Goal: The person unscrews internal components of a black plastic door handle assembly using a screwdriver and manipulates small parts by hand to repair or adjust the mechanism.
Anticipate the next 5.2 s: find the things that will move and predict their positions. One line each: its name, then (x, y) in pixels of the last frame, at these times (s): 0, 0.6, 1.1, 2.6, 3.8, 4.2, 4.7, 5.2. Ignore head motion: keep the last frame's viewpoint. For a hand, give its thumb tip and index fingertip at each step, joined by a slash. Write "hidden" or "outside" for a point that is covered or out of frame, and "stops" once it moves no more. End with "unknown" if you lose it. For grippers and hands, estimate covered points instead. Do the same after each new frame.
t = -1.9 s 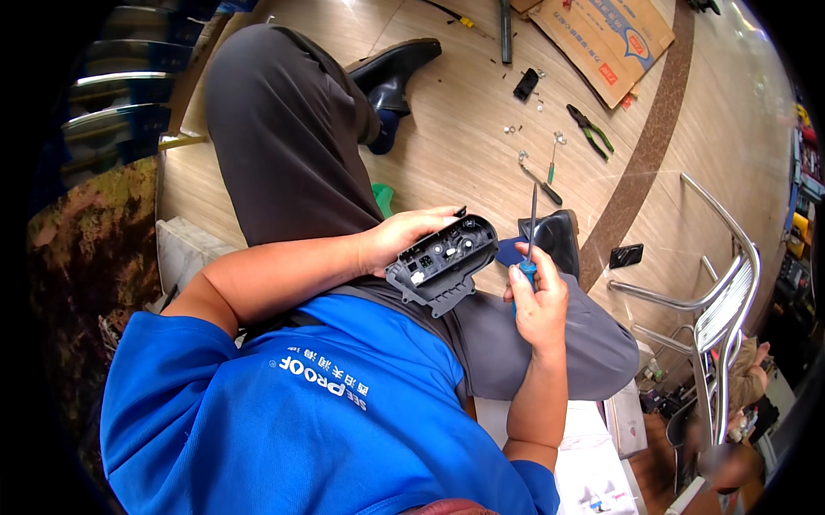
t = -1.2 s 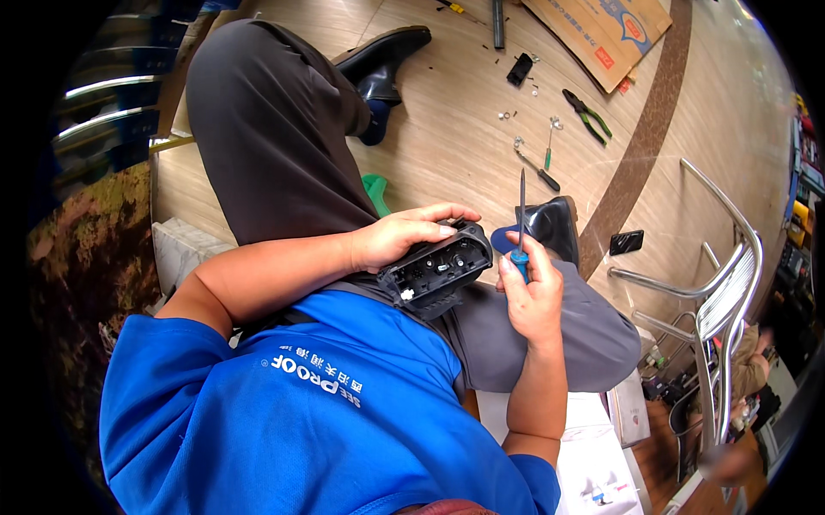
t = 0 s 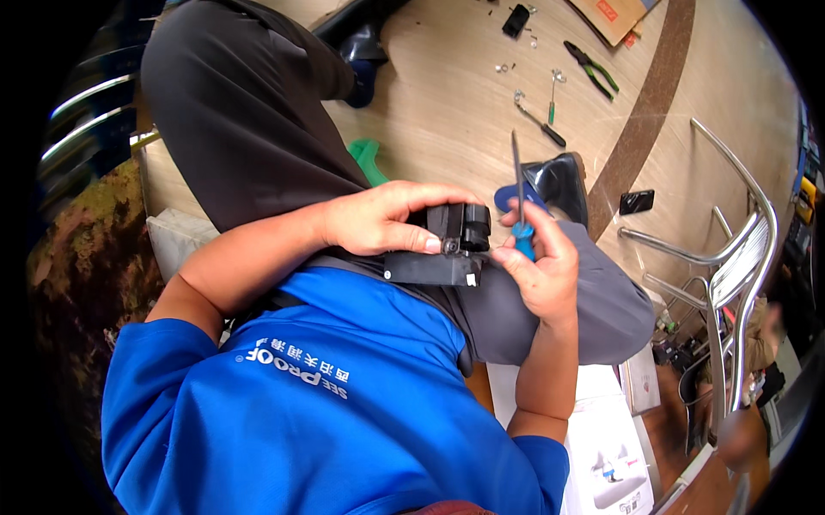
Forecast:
black plastic door handle assembly: (449, 242) (449, 259) (451, 246) (452, 266) (453, 260) (452, 255) (450, 266) (452, 265)
blue-handled screwdriver: (522, 227) (576, 238) (627, 297) (570, 331) (534, 333) (555, 334) (563, 367) (529, 340)
left hand: (440, 251)/(478, 206) (422, 289)/(477, 227) (415, 276)/(474, 211) (418, 294)/(487, 239) (423, 299)/(473, 226) (416, 296)/(473, 221) (412, 307)/(476, 234) (415, 309)/(477, 232)
right hand: (498, 249)/(520, 201) (589, 284)/(617, 257) (691, 359)/(699, 298) (665, 426)/(647, 381) (573, 469)/(577, 411) (612, 458)/(604, 403) (625, 458)/(617, 429) (594, 464)/(590, 413)

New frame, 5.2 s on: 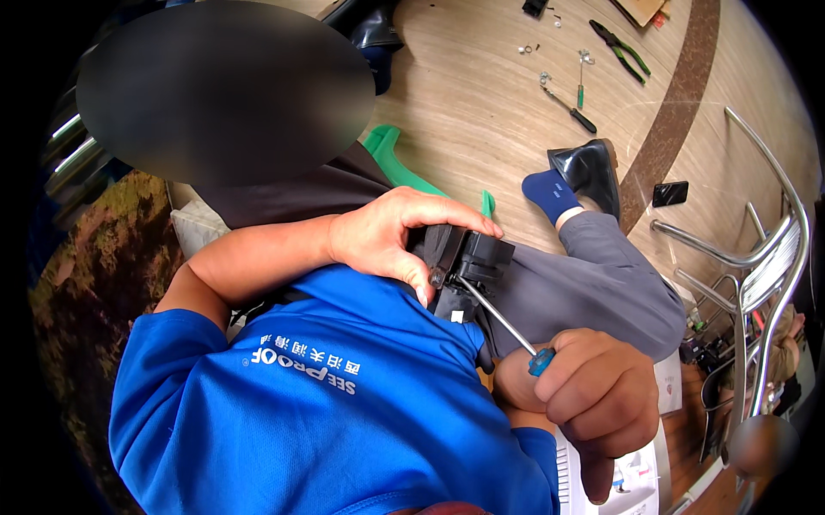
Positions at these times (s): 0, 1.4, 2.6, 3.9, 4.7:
black plastic door handle assembly: (463, 268) (465, 250) (453, 236) (466, 166) outside
blue-handled screwdriver: (538, 358) (552, 329) (499, 271) (520, 207) (522, 139)
left hand: (422, 314)/(491, 232) (443, 306)/(503, 193) (437, 263)/(466, 198) (465, 206)/(457, 123) outside
right hand: (587, 496)/(591, 444) (645, 478)/(632, 399) (450, 276)/(485, 209) (466, 218)/(505, 154) (506, 141)/(508, 128)

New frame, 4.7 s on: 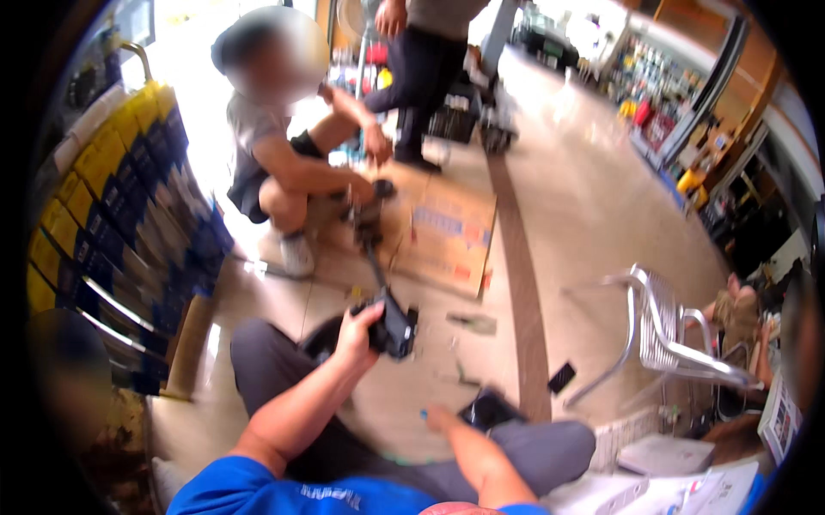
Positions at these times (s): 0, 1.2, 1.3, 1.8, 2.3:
black plastic door handle assembly: (391, 327) (427, 328) (436, 330) (456, 324) (455, 320)
left hand: (367, 306)/(370, 302) (424, 333)/(405, 302) (436, 335)/(414, 303) (468, 345)/(439, 302) (465, 339)/(438, 300)
right hand: (415, 420)/(413, 412) (442, 319)/(446, 320) (446, 315)/(451, 321) (471, 324)/(475, 319) (476, 317)/(471, 318)

